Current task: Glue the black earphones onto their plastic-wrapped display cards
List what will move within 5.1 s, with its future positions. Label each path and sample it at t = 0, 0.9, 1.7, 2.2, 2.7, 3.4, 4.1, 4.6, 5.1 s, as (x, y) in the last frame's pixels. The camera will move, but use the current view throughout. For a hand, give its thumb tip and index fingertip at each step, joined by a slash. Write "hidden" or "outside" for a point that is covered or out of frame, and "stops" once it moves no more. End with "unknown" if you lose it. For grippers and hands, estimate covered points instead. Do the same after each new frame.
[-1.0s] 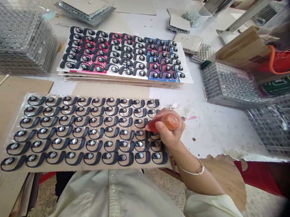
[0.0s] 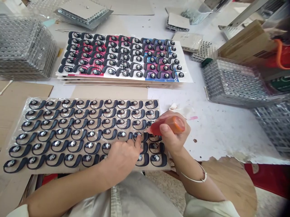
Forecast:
red glue squeeze bottle: (167, 126) (159, 126) (169, 127) (221, 155) (285, 189) (195, 171) (160, 129) (155, 128) (153, 128)
thin pink pick tool: (192, 118) (192, 118) (192, 118) (192, 118) (195, 135) (96, 135) (119, 152) (119, 153) (119, 155)
left hand: (137, 148)/(139, 136) (136, 148)/(139, 136) (138, 150)/(140, 137) (175, 122)/(172, 120) (183, 131)/(185, 130) (118, 133)/(115, 128) (125, 143)/(130, 142) stops
right hand: (160, 124)/(161, 120) (148, 127)/(152, 122) (163, 126)/(163, 120) unknown

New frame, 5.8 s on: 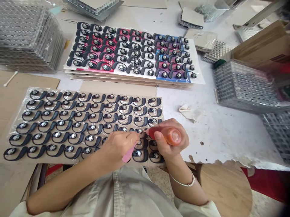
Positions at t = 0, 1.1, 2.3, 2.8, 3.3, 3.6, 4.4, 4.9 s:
red glue squeeze bottle: (166, 135) (166, 136) (164, 137) (165, 138) (167, 139) (164, 137) (195, 127) (194, 117)
thin pink pick tool: hidden (130, 136) (81, 144) (89, 165) (93, 162) (95, 162) (97, 164) (92, 151)
right hand: (153, 131)/(161, 127) (154, 132)/(161, 128) (153, 135)/(159, 129) (154, 136)/(159, 129) (160, 137)/(163, 130) (154, 136)/(158, 128) (203, 117)/(195, 122) (206, 108)/(193, 112)

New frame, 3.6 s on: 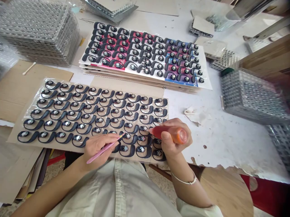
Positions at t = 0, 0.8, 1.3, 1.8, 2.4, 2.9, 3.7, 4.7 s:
red glue squeeze bottle: (171, 134) (201, 128) (201, 119) (191, 129) (163, 125) (161, 125) (161, 124) (164, 125)
thin pink pick tool: (104, 149) (105, 152) (102, 138) (131, 153) (137, 158) stops
left hand: (117, 143)/(117, 141) (117, 143)/(119, 142) (113, 132)/(115, 129) (135, 141)/(141, 139) (141, 143)/(141, 142) stops
right hand: (161, 132)/(165, 125) (210, 118)/(201, 123) (214, 109)/(200, 114) (198, 126)/(185, 122) (155, 123)/(159, 120) (153, 122)/(157, 119) (153, 120)/(158, 119) (155, 121)/(160, 120)

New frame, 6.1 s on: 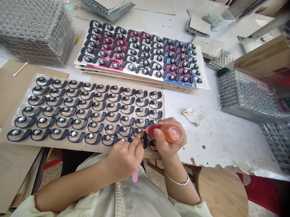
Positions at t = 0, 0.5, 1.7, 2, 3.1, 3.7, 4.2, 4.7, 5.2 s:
red glue squeeze bottle: (164, 133) (164, 135) (162, 137) (163, 137) (162, 135) (219, 135) (186, 140) (173, 141) (161, 138)
thin pink pick tool: (136, 165) (134, 161) (108, 145) (108, 145) (108, 146) (108, 141) (129, 173) (130, 176) (135, 181)
left hand: (139, 146)/(140, 146) (137, 144)/(137, 147) (119, 136)/(119, 134) (119, 136)/(119, 134) (119, 137)/(119, 134) (118, 133)/(119, 131) (134, 158)/(140, 160) (135, 158)/(140, 158) (138, 160)/(141, 157)
right hand: (153, 129)/(160, 125) (152, 132)/(159, 127) (152, 135)/(158, 128) (152, 134)/(158, 129) (152, 134)/(158, 127) (237, 131)/(209, 129) (196, 140)/(183, 132) (173, 141)/(168, 132) (153, 138)/(155, 131)

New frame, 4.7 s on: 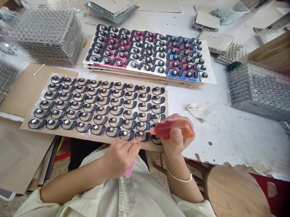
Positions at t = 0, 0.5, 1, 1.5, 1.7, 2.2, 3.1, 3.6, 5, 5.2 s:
red glue squeeze bottle: (173, 130) (161, 128) (160, 127) (160, 128) (160, 128) (161, 128) (166, 132) (164, 131) (173, 154) (171, 150)
thin pink pick tool: (131, 163) (136, 167) (137, 168) (137, 169) (137, 169) (136, 169) (136, 168) (135, 168) (123, 158) (111, 141)
left hand: (136, 147)/(141, 147) (139, 149)/(142, 147) (139, 149)/(141, 148) (139, 150)/(141, 149) (140, 149)/(141, 149) (141, 149)/(142, 148) (139, 149)/(141, 147) (139, 149)/(141, 148) (130, 144)/(135, 143) (122, 134)/(122, 131)
right hand: (172, 129)/(168, 123) (153, 128)/(156, 122) (152, 126)/(155, 122) (152, 126)/(155, 123) (152, 125)/(155, 122) (153, 126)/(157, 122) (159, 130)/(163, 125) (155, 130)/(159, 125) (169, 153)/(175, 144) (165, 150)/(171, 141)

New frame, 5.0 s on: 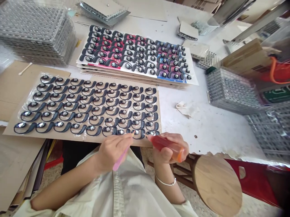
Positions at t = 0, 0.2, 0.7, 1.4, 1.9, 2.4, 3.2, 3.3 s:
red glue squeeze bottle: (167, 147) (165, 144) (163, 143) (162, 145) (160, 144) (157, 144) (187, 132) (181, 131)
thin pink pick tool: (122, 156) (109, 141) (108, 141) (109, 141) (109, 141) (109, 141) (126, 152) (129, 153)
left hand: (127, 142)/(133, 141) (119, 133)/(120, 130) (118, 133)/(119, 130) (118, 133)/(119, 130) (118, 133)/(119, 131) (118, 133)/(120, 131) (134, 141)/(138, 140) (137, 142)/(141, 141)
right hand: (164, 147)/(169, 139) (160, 144)/(164, 136) (156, 141)/(163, 135) (157, 144)/(161, 137) (154, 145)/(160, 137) (151, 145)/(158, 136) (196, 125)/(181, 126) (191, 125)/(177, 127)

